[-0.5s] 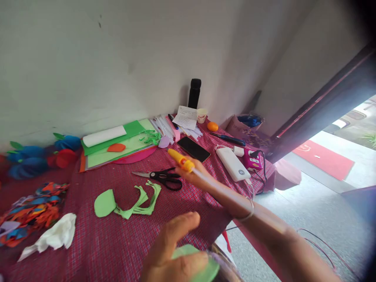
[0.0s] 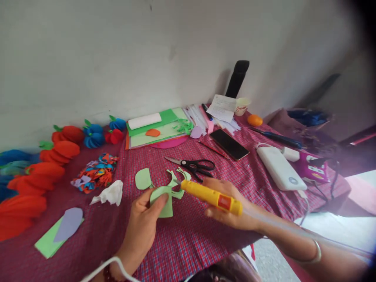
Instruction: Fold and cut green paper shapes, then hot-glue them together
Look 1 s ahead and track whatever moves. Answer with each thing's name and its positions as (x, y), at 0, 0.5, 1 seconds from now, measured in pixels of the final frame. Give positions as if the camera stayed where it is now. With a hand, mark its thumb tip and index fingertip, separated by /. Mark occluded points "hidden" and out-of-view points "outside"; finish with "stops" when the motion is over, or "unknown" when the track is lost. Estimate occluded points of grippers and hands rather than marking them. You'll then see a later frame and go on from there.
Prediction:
yellow hot glue gun: (212, 197) (205, 209) (204, 208)
right hand: (202, 211)/(205, 205) (196, 222)/(203, 212) (196, 221)/(205, 211)

